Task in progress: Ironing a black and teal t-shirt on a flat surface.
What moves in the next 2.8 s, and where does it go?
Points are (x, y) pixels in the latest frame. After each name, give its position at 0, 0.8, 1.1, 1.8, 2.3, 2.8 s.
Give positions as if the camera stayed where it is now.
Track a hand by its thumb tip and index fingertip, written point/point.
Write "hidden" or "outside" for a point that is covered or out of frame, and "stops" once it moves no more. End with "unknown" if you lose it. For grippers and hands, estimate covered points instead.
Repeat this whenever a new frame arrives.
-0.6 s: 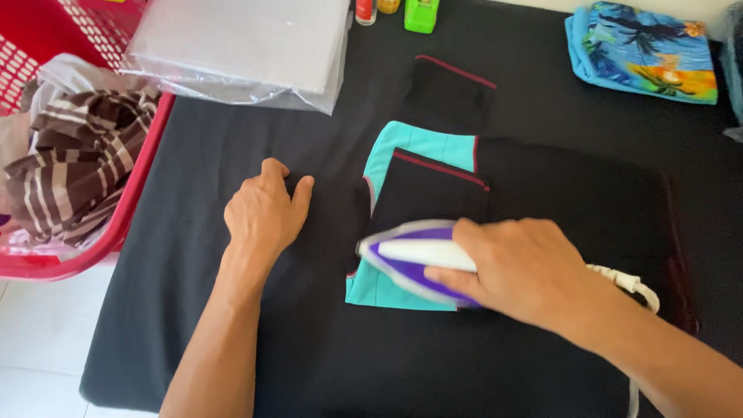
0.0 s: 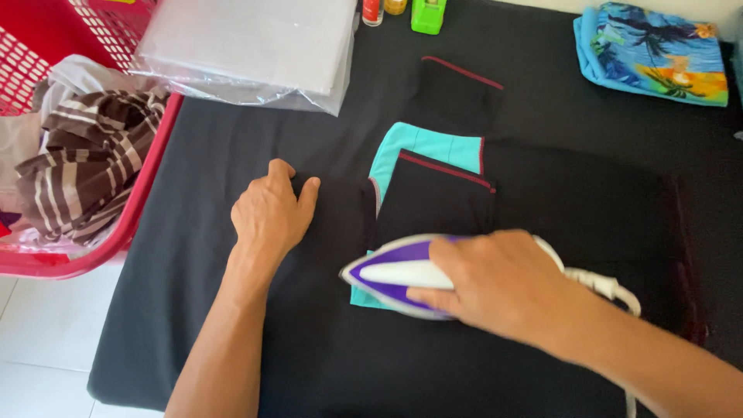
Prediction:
purple and white iron: (450, 276) (498, 263) (523, 322) outside (633, 413) (602, 406)
black and teal t-shirt: (517, 215) (517, 215) (517, 215) (517, 215) (533, 245) (561, 251)
left hand: (313, 179)/(285, 176) (317, 180)/(288, 172) (351, 195)/(321, 162) (459, 227)/(452, 187) (474, 195)/(477, 185) (484, 328)/(492, 302)
right hand: (411, 299)/(442, 268) (455, 268)/(494, 253) (487, 331)/(512, 308) outside/(581, 415) outside/(598, 387) outside/(573, 383)

